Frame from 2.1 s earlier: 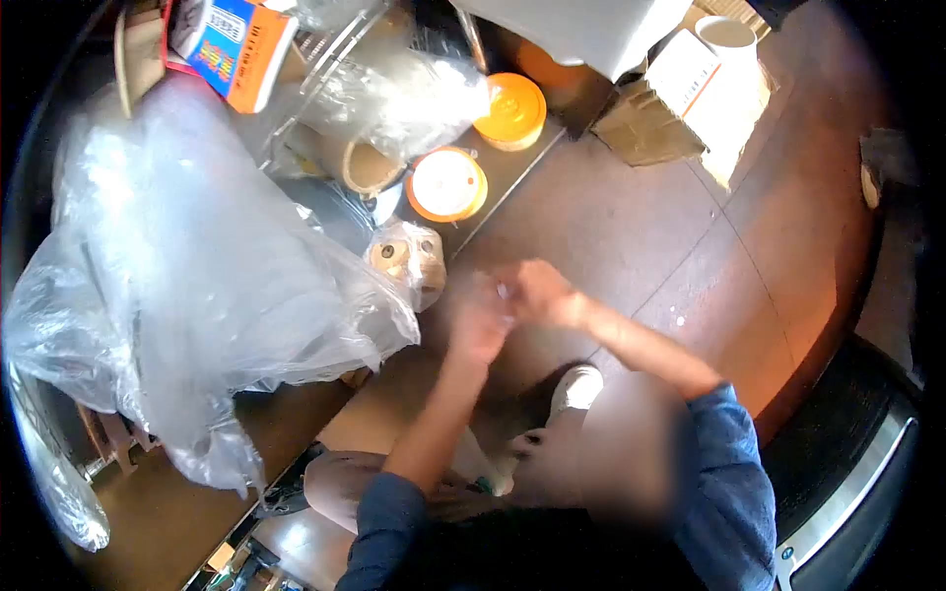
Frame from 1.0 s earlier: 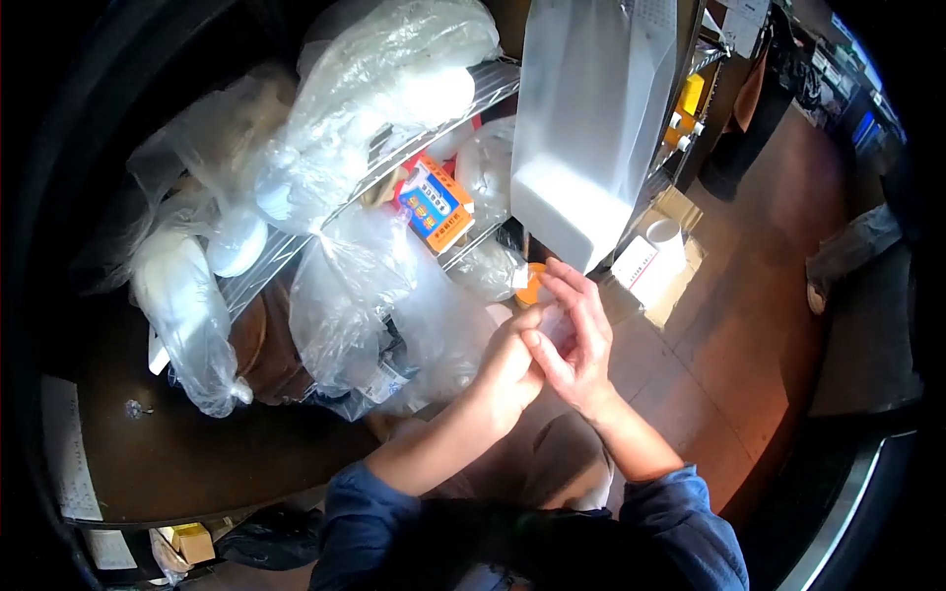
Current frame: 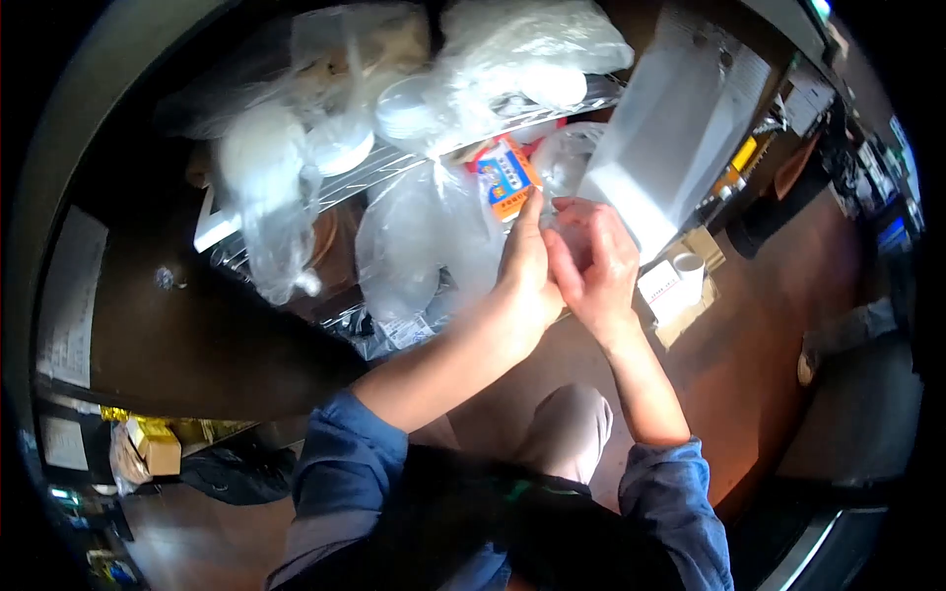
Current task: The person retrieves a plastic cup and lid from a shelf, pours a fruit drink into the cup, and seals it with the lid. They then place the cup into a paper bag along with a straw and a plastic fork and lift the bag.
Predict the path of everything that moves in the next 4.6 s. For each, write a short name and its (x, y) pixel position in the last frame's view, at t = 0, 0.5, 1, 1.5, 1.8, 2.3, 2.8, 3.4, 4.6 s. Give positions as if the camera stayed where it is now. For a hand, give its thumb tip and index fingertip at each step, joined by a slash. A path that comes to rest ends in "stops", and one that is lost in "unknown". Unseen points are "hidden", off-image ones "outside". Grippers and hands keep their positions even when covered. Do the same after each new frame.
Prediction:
bunch of small clear lid stoppers: (571, 244) (483, 317) (470, 397) (449, 409) (372, 429) (420, 454) hidden hidden hidden
large clear bag of plastic cups: (429, 236) (429, 236) (465, 228) (494, 252) (494, 244) (494, 244) (494, 244) (493, 239) (493, 247)
left hand: (529, 194)/(571, 207) (465, 280)/(494, 280) (457, 376)/(480, 390) (428, 382)/(444, 405) (369, 408)/(379, 400) (398, 440)/(410, 439) (441, 390)/(458, 393) (442, 392)/(453, 403) (460, 380)/(464, 372)
right hand: (554, 235)/(562, 214) (479, 331)/(474, 272) (414, 279)/(402, 265) (491, 219)/(486, 207) (481, 407)/(475, 400) (423, 415)/(415, 411) (454, 423)/(440, 411) (442, 168)/(442, 144) (298, 165)/(241, 177)

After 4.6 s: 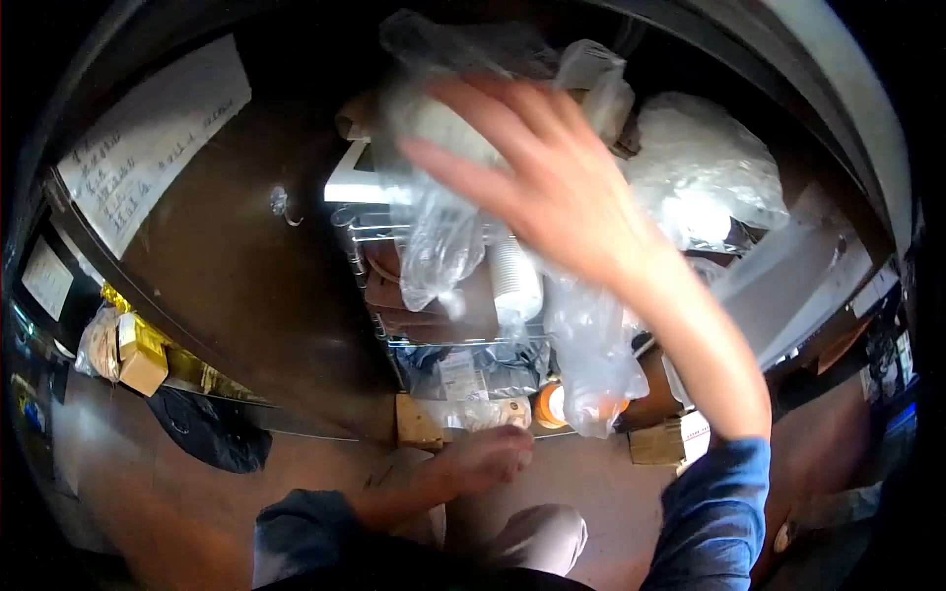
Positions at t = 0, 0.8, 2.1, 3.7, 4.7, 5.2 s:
bunch of small clear lid stoppers: hidden (497, 446) hidden (558, 407) (557, 389) (556, 378)
large clear bag of plastic cups: (591, 347) (591, 347) (591, 347) (591, 347) (601, 315) (600, 322)
left hand: (524, 457)/(529, 451) (499, 416)/(503, 425) unknown
right hand: (521, 181)/(458, 153) (692, 208)/(695, 124) unknown

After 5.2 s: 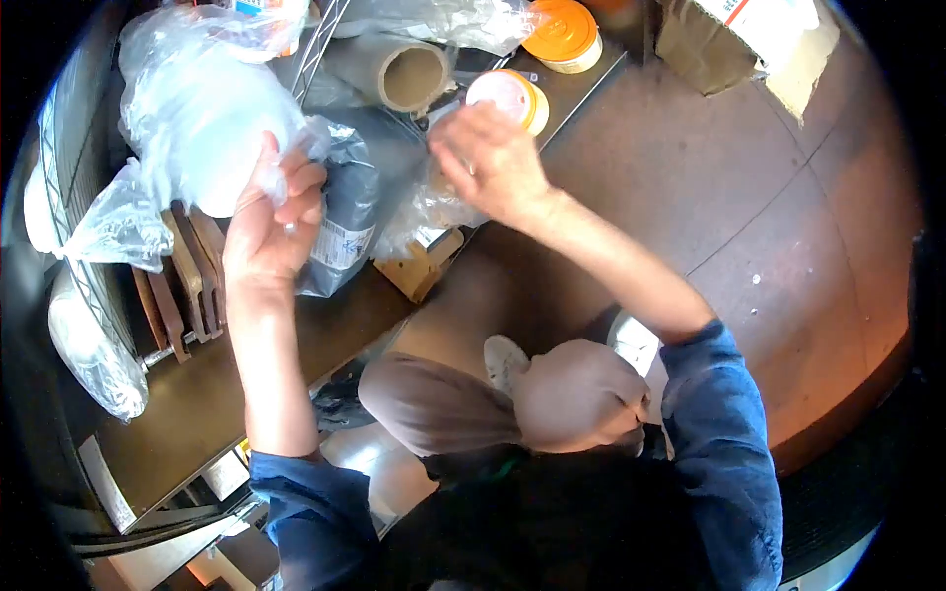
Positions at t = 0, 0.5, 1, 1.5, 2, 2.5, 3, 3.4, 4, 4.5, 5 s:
bunch of small clear lid stoppers: (284, 216) (433, 365) (483, 326) hidden hidden hidden hidden hidden hidden hidden hidden
large clear bag of plastic cups: (207, 126) (79, 341) stops
left hand: (261, 140)/(284, 155) (421, 316)/(454, 320) (470, 303)/(489, 305) (473, 314)/(487, 304) (479, 287)/(478, 276) (439, 510)/(437, 494) outside unknown
right hand: (441, 144)/(440, 130) (372, 206)/(366, 157) (463, 320)/(457, 302) (438, 330)/(415, 302) (492, 463)/(501, 442) outside outside unknown

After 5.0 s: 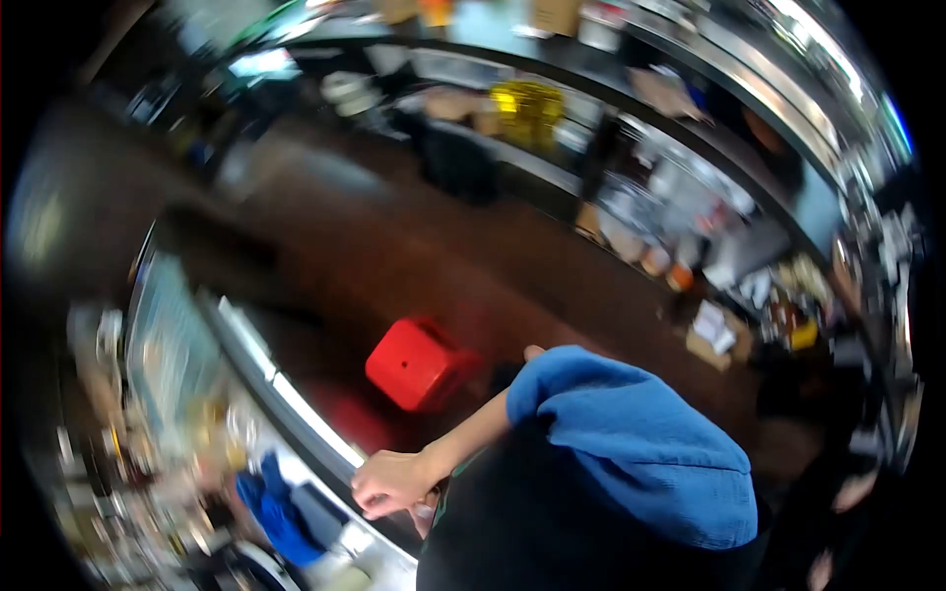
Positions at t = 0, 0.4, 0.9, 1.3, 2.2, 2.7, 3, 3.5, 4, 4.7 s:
left hand: (339, 497)/(339, 503) (544, 279)/(540, 280) (491, 51)/(494, 55) (510, 32)/(504, 27) (522, 36)/(508, 24) (520, 36)/(508, 27) (520, 35)/(508, 25) (521, 36)/(508, 25) (521, 35)/(506, 23) (516, 207)/(536, 197)
right hand: (371, 513)/(373, 502) (495, 279)/(494, 267) (572, 158)/(578, 153) (561, 172)/(566, 174) (512, 294)/(513, 301) (515, 293)/(513, 297) (520, 292)/(517, 295) (514, 299)/(512, 303) (517, 298)/(514, 303) (587, 257)/(585, 266)

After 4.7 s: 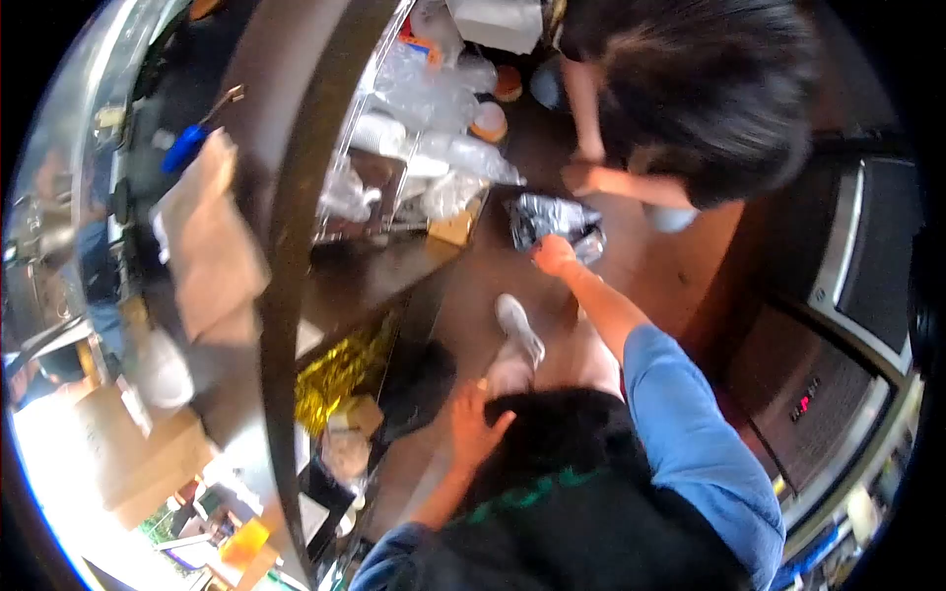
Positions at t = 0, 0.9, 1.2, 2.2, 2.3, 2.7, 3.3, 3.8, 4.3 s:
knotted plastic sleeve of clear lids: hidden (545, 403) outside outside outside outside outside outside outside
left hand: (511, 417)/(483, 386) (544, 441)/(497, 406) outside outside outside outside/(293, 585) outside outside outside/(305, 586)
right hand: (531, 253)/(542, 252) (519, 426)/(517, 428) outside outside outside outside outside outside (230, 576)/(225, 569)

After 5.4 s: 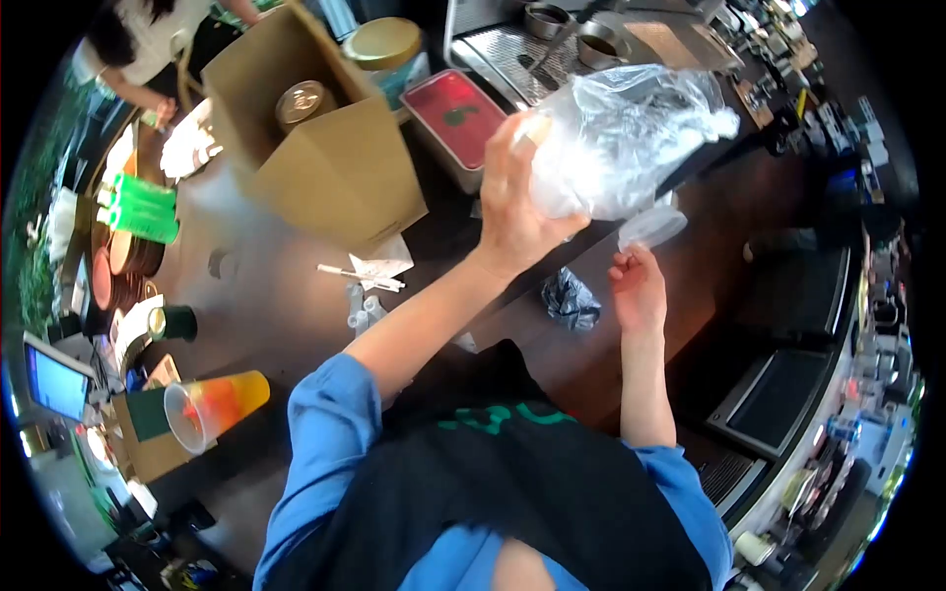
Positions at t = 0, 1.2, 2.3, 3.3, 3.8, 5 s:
knotted plastic sleeve of clear lids: (621, 140) (461, 247) stops
clear plastic cup lid: (652, 228) (298, 554) (170, 441) (185, 418) (187, 410) (176, 427)
left hand: (586, 205)/(548, 124) (311, 576)/(241, 450) (207, 436)/(181, 410) (202, 442)/(166, 401) (174, 442)/(162, 393) (195, 450)/(163, 444)
right hand: (638, 246)/(636, 243) (349, 585)/(269, 552) (194, 454)/(146, 431) (211, 448)/(163, 388) (250, 418)/(210, 355) (149, 387)/(143, 394)

